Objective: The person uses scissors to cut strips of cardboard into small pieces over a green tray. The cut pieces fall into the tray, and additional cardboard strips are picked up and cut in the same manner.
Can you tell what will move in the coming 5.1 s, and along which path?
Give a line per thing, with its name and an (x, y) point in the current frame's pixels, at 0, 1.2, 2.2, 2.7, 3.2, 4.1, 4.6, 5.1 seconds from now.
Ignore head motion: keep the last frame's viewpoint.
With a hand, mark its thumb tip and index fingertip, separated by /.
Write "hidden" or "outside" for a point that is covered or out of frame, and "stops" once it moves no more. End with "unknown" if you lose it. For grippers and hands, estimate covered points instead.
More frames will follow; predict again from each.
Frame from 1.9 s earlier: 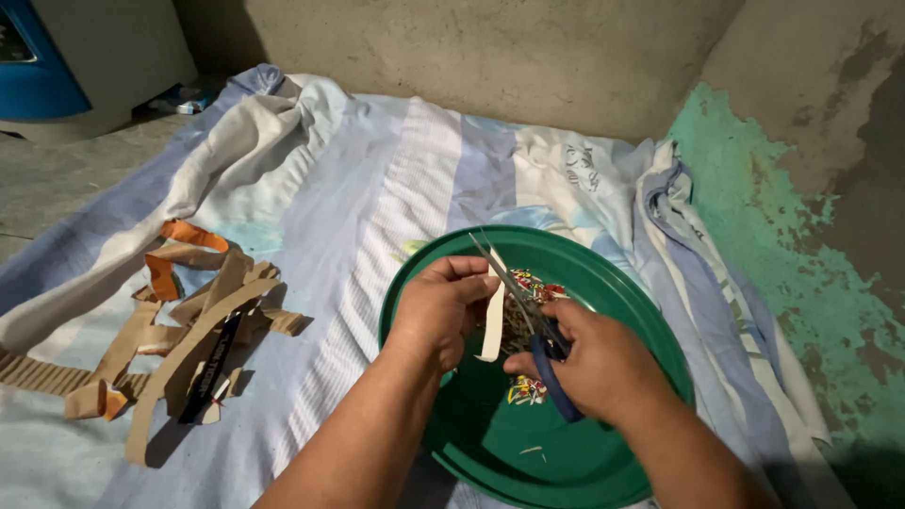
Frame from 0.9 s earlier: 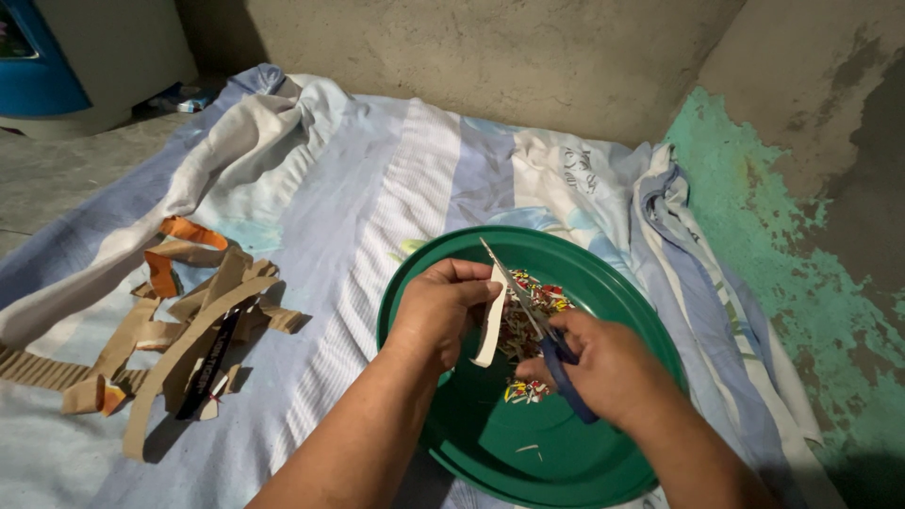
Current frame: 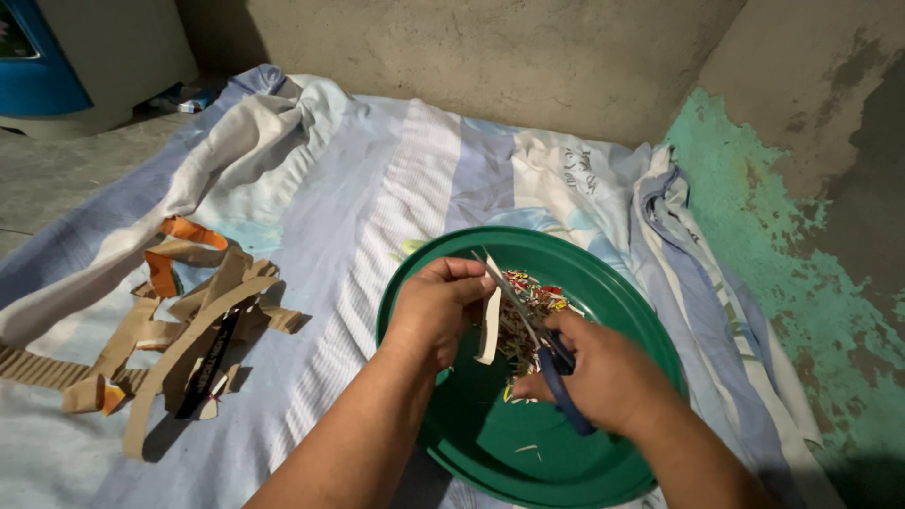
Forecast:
right hand: (509, 390)/(541, 328) (517, 367)/(536, 335) (508, 382)/(541, 333) (513, 373)/(538, 336) (518, 369)/(537, 341) (502, 379)/(541, 328) (512, 373)/(535, 335) (513, 372)/(537, 335)

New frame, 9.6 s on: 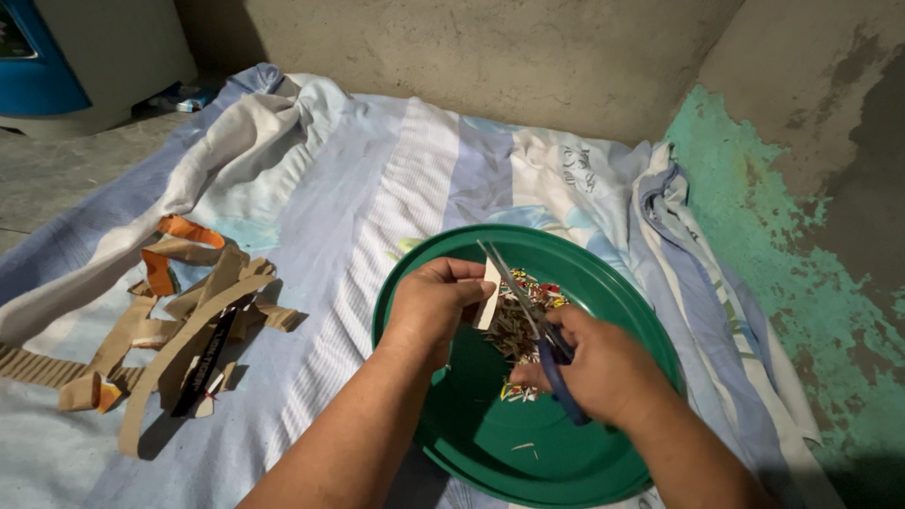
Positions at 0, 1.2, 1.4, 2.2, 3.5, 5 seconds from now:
right hand: (513, 377)/(539, 335) (511, 364)/(541, 328) (516, 367)/(539, 333) (504, 380)/(543, 320) (512, 368)/(541, 331) (518, 358)/(535, 332)

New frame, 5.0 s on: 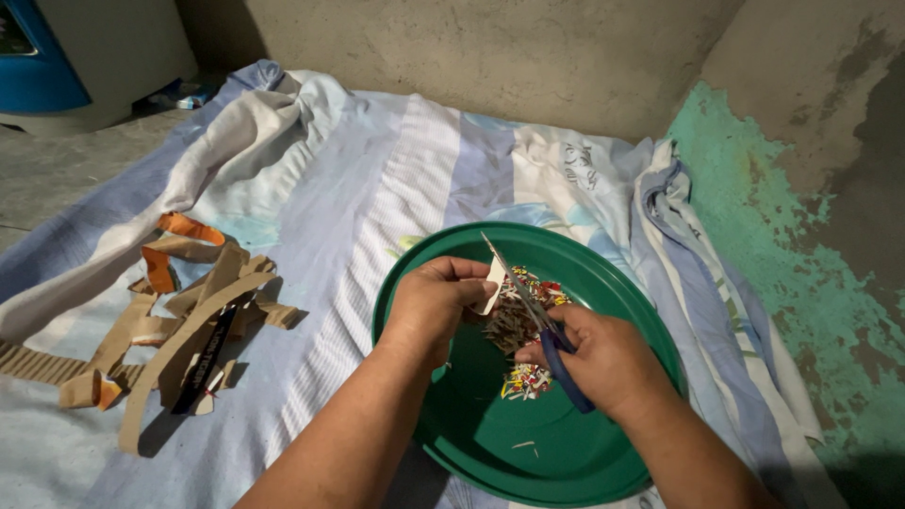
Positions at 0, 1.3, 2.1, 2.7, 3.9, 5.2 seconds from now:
right hand: (519, 356)/(536, 330) (515, 364)/(540, 332) (515, 366)/(536, 331) (512, 366)/(538, 330) (510, 374)/(532, 329) (516, 361)/(541, 319)

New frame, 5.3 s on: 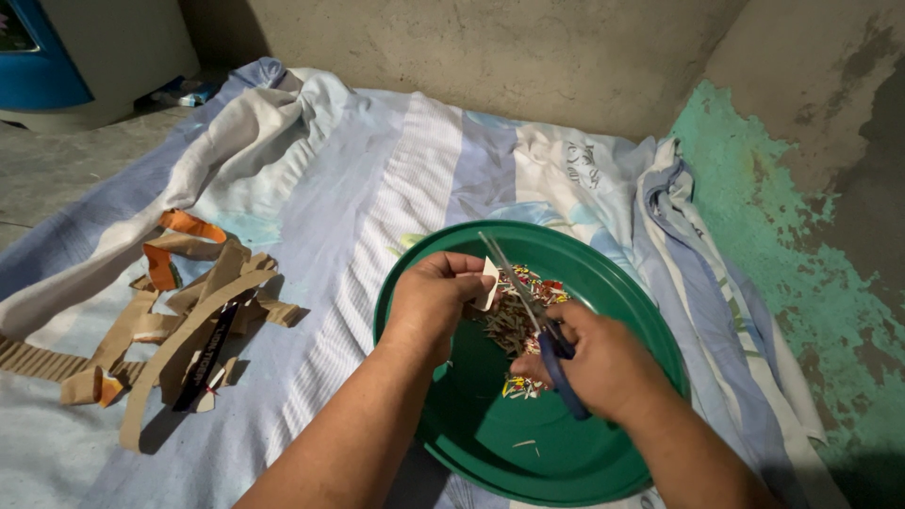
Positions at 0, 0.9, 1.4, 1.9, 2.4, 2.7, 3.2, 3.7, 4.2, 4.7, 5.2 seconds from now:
right hand: (515, 370)/(539, 330) (522, 362)/(533, 325) (517, 362)/(540, 328) (505, 379)/(543, 325) (513, 365)/(540, 326) (530, 348)/(531, 325) (513, 366)/(536, 324) (505, 375)/(543, 325) (515, 360)/(540, 327) (519, 357)/(538, 330) (507, 369)/(542, 320)

